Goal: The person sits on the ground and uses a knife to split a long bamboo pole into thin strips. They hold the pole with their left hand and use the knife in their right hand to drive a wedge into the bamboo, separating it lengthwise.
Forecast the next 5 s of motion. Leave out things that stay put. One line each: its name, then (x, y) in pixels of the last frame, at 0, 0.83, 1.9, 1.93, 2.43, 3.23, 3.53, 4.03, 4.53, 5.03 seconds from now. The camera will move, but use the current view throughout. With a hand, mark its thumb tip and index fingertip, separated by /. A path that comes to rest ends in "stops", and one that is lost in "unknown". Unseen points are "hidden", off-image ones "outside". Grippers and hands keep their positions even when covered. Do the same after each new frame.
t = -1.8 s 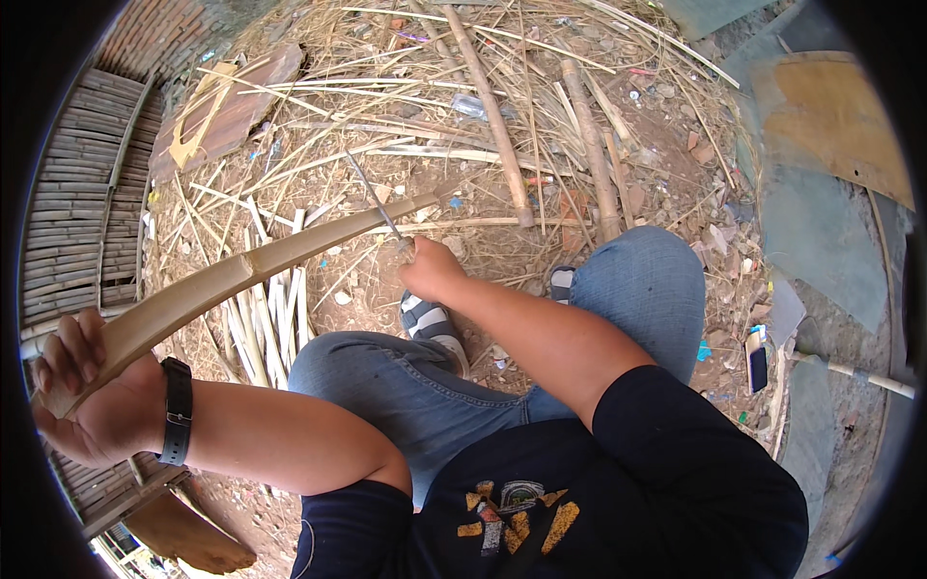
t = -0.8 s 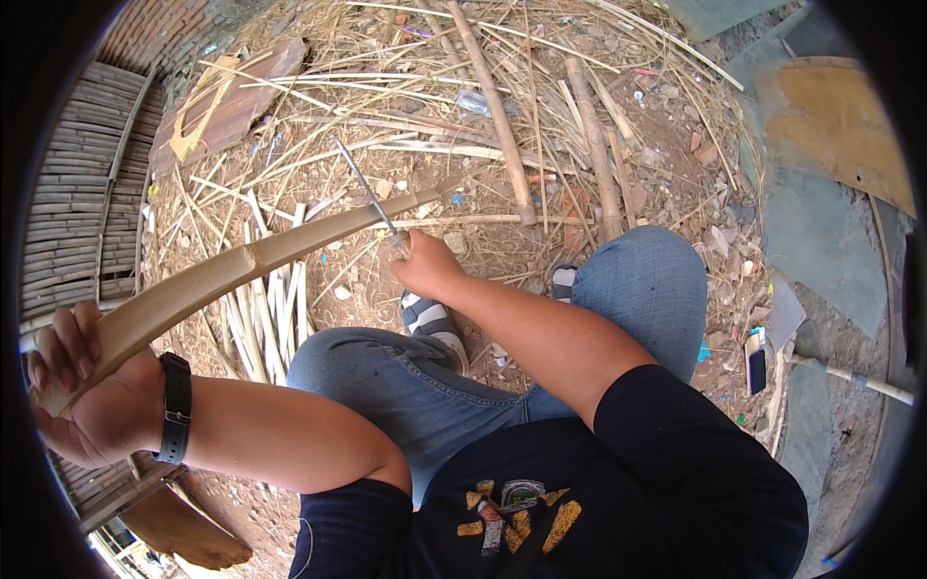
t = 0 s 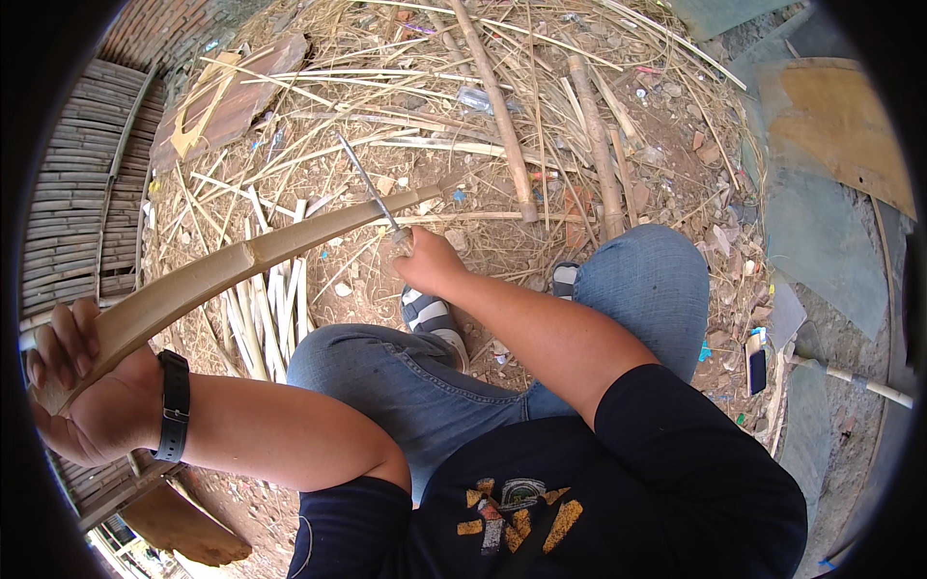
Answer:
long-bladed knife: (375, 195) (383, 195) (348, 197) (350, 197) (370, 194) (357, 185) (359, 189) (348, 188) (364, 188) (357, 189)
right hand: (401, 260)/(413, 245) (403, 259)/(416, 245) (396, 260)/(405, 237) (399, 258)/(408, 236) (397, 258)/(410, 234) (391, 255)/(402, 235) (394, 259)/(404, 242) (383, 259)/(392, 237) (392, 257)/(405, 239) (386, 259)/(394, 236)

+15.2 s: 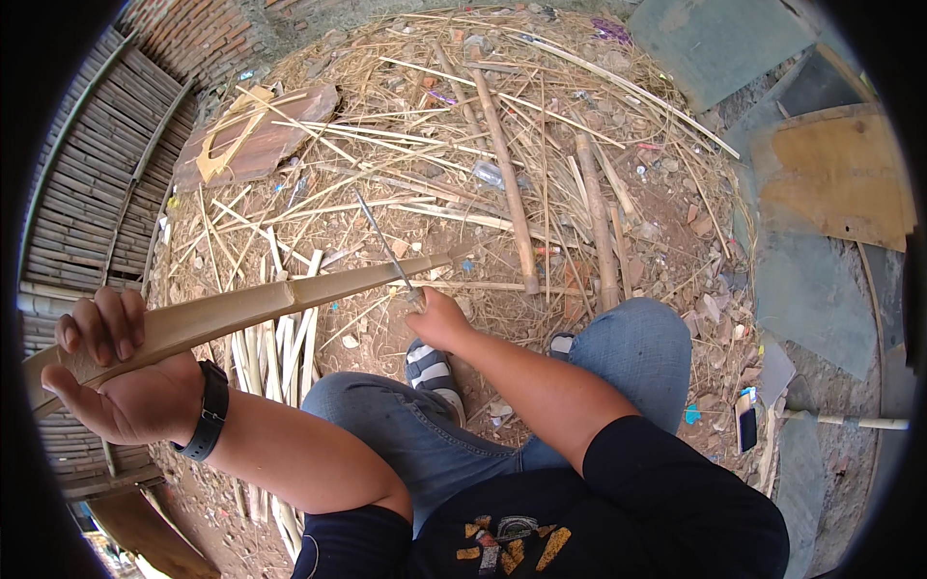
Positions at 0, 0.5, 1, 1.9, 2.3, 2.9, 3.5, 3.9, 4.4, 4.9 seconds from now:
left hand: (55, 377)/(77, 339) (54, 378)/(78, 340) (56, 368)/(72, 342) (57, 366)/(73, 343) (57, 366)/(74, 342) (57, 358)/(77, 344) (58, 366)/(76, 343) stops

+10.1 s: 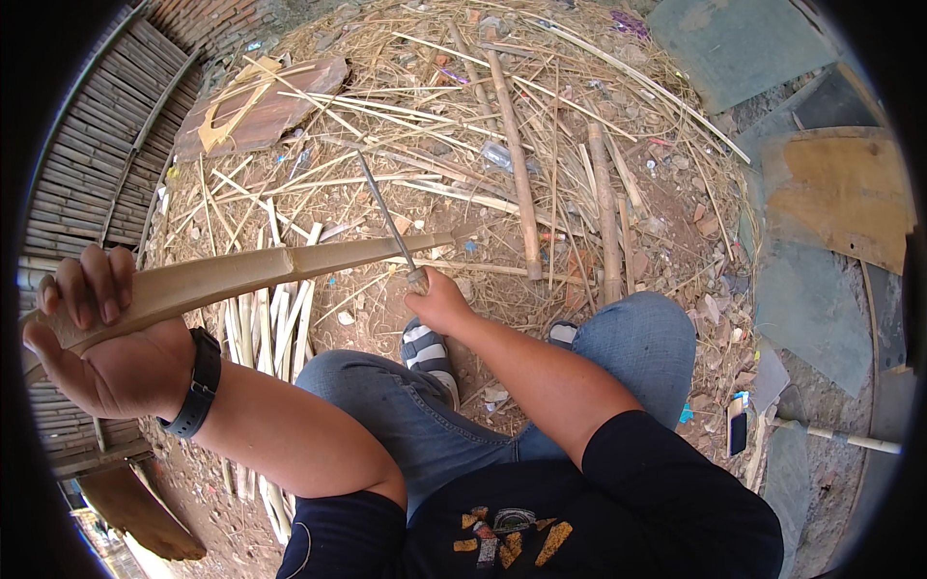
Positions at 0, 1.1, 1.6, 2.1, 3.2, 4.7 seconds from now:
long split bamboo slat: (269, 266) (201, 286) (224, 218) (233, 249) (252, 239) (260, 238)
long-bladed knife: (391, 223) (369, 248) (410, 207) (401, 209) (402, 218) (379, 220)
left hand: (38, 336)/(60, 306) (52, 302)/(99, 280) (83, 216)/(149, 198) (88, 279)/(141, 247) (83, 260)/(135, 243) (82, 264)/(134, 243)
right hand: (408, 294)/(417, 279) (414, 327)/(425, 301) (442, 291)/(454, 258) (438, 294)/(448, 271) (433, 294)/(445, 273) (425, 303)/(435, 279)

